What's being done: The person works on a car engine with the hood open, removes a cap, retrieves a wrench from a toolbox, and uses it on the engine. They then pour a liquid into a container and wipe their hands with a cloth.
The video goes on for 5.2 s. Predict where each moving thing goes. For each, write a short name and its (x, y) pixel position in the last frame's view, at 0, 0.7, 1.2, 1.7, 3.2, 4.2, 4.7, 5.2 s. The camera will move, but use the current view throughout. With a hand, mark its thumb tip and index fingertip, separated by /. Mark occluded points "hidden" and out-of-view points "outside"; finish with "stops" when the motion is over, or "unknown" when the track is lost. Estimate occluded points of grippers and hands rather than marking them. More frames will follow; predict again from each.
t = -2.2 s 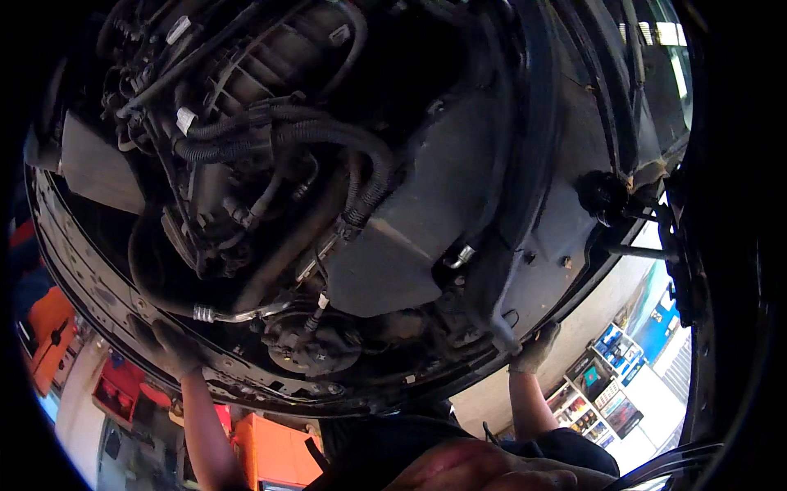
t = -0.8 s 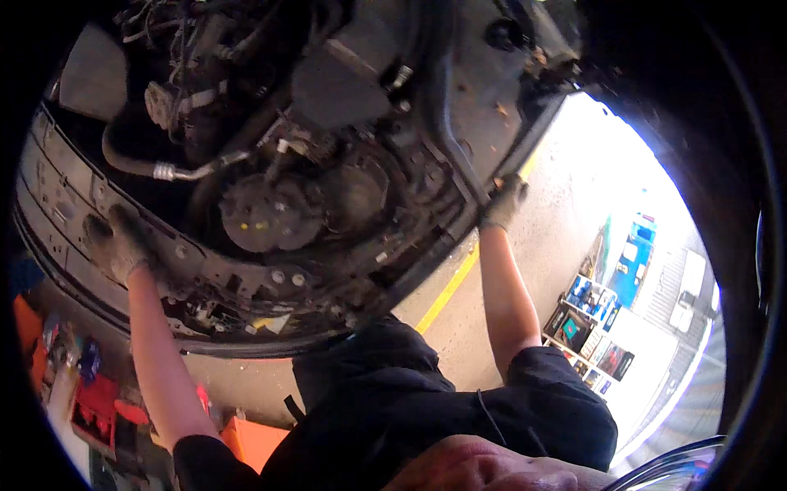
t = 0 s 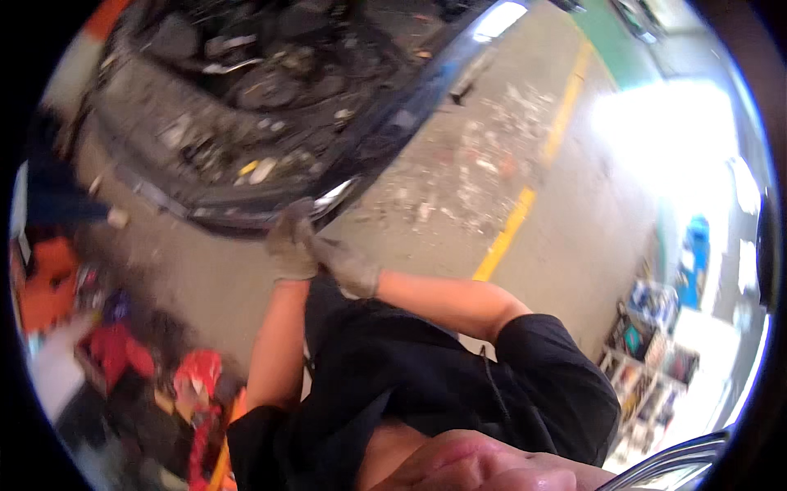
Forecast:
left hand: (314, 223)/(307, 205) (332, 372)/(324, 361) (366, 430)/(355, 424) (444, 395)/(448, 391) (444, 412)/(447, 403) (377, 430)/(379, 427) (339, 405)/(340, 406) (238, 355)/(237, 356)
right hand: (317, 241)/(304, 243) (343, 393)/(341, 389) (367, 429)/(363, 419) (336, 298)/(335, 289) (382, 436)/(377, 427) (419, 324)/(425, 316) (427, 308)/(436, 308) (355, 277)/(358, 263)

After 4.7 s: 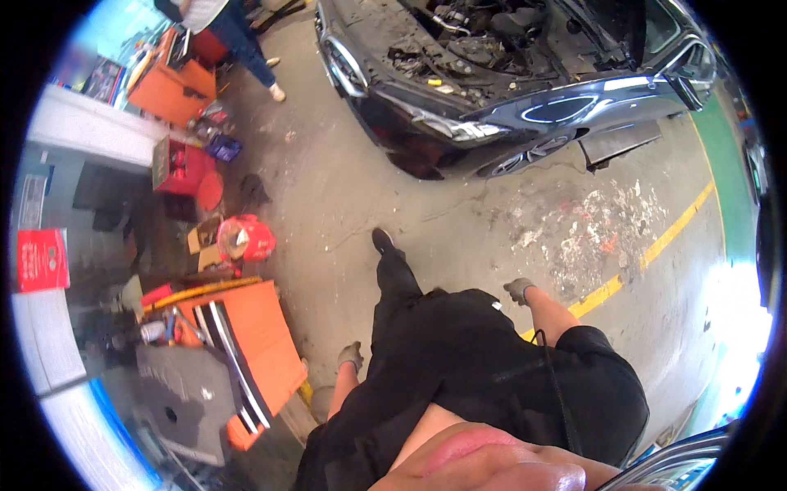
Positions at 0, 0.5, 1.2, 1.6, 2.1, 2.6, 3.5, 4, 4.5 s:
left hand: (358, 341)/(357, 347) (306, 235)/(301, 240) (356, 109)/(352, 112) (413, 16)/(412, 12) outside outside outside outside outside
right hand: (501, 287)/(508, 294) (469, 187)/(474, 186) (512, 103)/(525, 93) (504, 95)/(522, 86) stops

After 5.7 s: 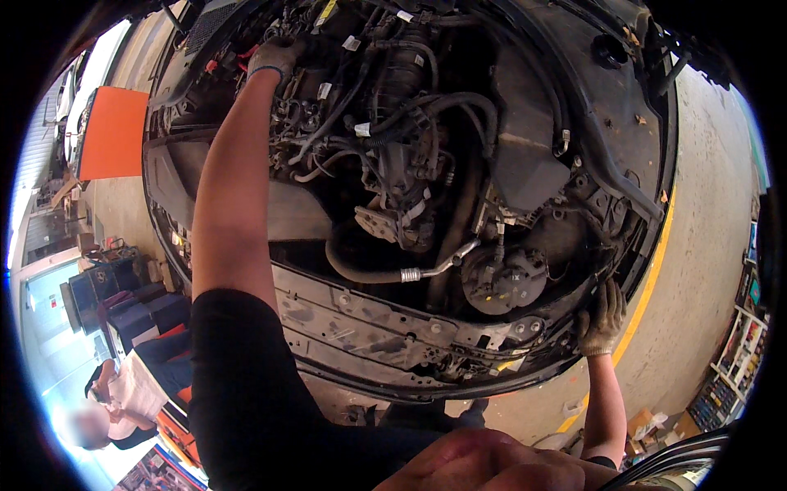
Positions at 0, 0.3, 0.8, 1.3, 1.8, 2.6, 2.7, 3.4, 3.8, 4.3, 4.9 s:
black oil filler cap: (320, 52) (320, 52) (320, 52) (317, 54) (288, 20) (626, 145) (618, 138) (619, 145) stops
left hand: (306, 43)/(289, 41) (267, 80)/(258, 76) (320, 306)/(300, 289) (305, 63)/(293, 55) (296, 28)/(285, 27) (611, 137)/(606, 132) (610, 130)/(604, 124) (380, 320)/(377, 303) (363, 320)/(355, 298) stops

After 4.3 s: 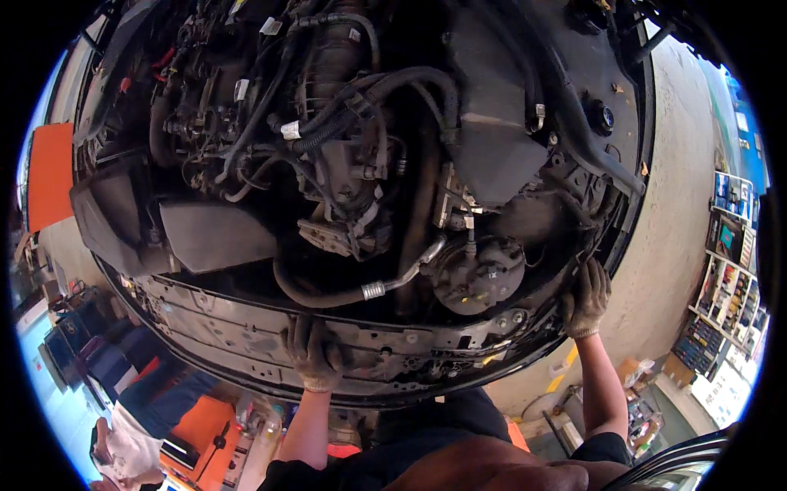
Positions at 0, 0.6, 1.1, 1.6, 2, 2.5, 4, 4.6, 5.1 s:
black cup-shaped oil filter wrench: (587, 16) (587, 16) (587, 16) (587, 16) (587, 16) (574, 3) outside outside outside
left hand: (331, 345)/(317, 321) (330, 342)/(315, 319) (330, 338)/(314, 315) (334, 330)/(307, 314) (386, 356)/(342, 342) (379, 365)/(345, 347) outside outside outside
right hand: (566, 292)/(585, 261) (564, 294)/(584, 260) (566, 292)/(585, 260) (565, 286)/(586, 260) (604, 202)/(649, 166) (541, 5)/outside outside outside outside

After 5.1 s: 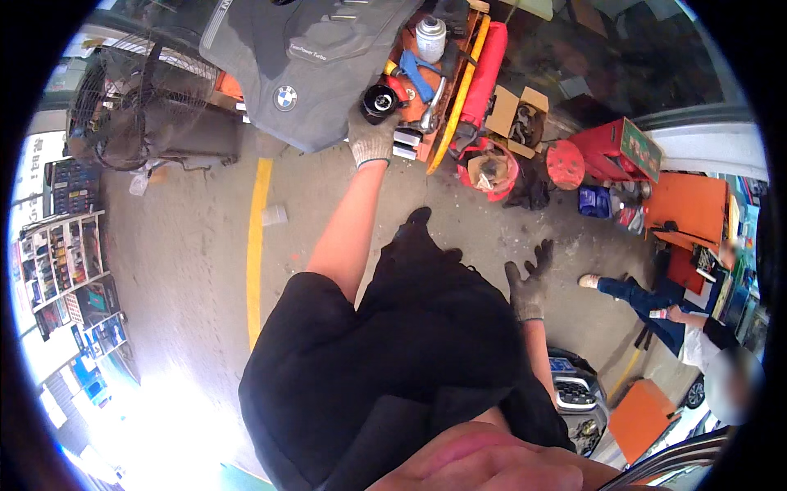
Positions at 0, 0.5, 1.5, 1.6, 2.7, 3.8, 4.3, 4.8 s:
black cup-shaped oil filter wrench: (379, 102) (367, 105) (660, 235) (664, 234) (721, 244) (721, 248) (719, 250) (711, 285)
tool cabinet drawer of sockets: hidden hidden (732, 283) (732, 283) (713, 261) (705, 261) stops
left hand: (401, 114)/(368, 99) (394, 118)/(359, 102) (652, 256)/(657, 236) (657, 255)/(661, 235) (713, 249)/(713, 237) (711, 255)/(715, 239) (709, 258)/(713, 241) (704, 293)/(710, 279)
right hand: (507, 265)/(552, 241) (496, 259)/(539, 236) (648, 292)/(647, 288) (651, 291)/(650, 287) (707, 249)/(699, 244) (703, 267)/(701, 271) (713, 266)/(709, 261) (693, 305)/(687, 303)

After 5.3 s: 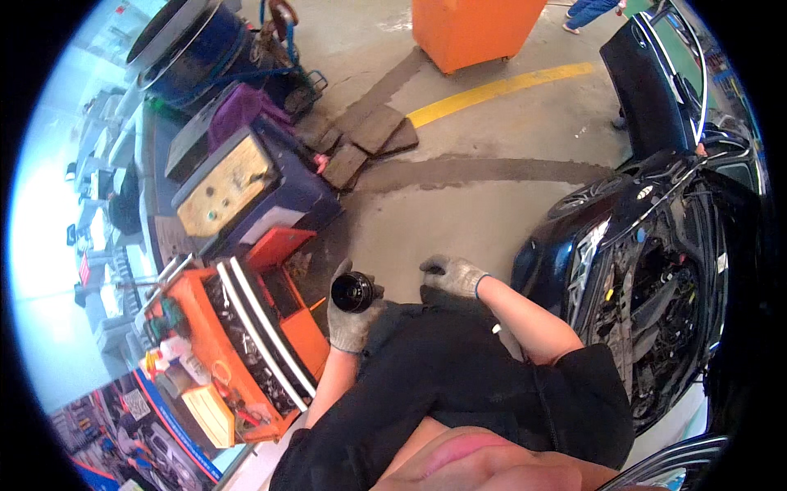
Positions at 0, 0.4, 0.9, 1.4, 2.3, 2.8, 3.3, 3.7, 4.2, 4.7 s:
black cup-shaped oil filter wrench: (352, 292) (388, 153) (376, 9) outside outside outside outside outside outside outside
left hand: (383, 302)/(347, 262) (414, 162)/(382, 132) (396, 10)/(370, 2) outside outside outside outside outside outside outside
right hand: (424, 279)/(424, 267) (461, 162)/(461, 160) (432, 19)/(431, 23) outside outside outside outside outside outside outside

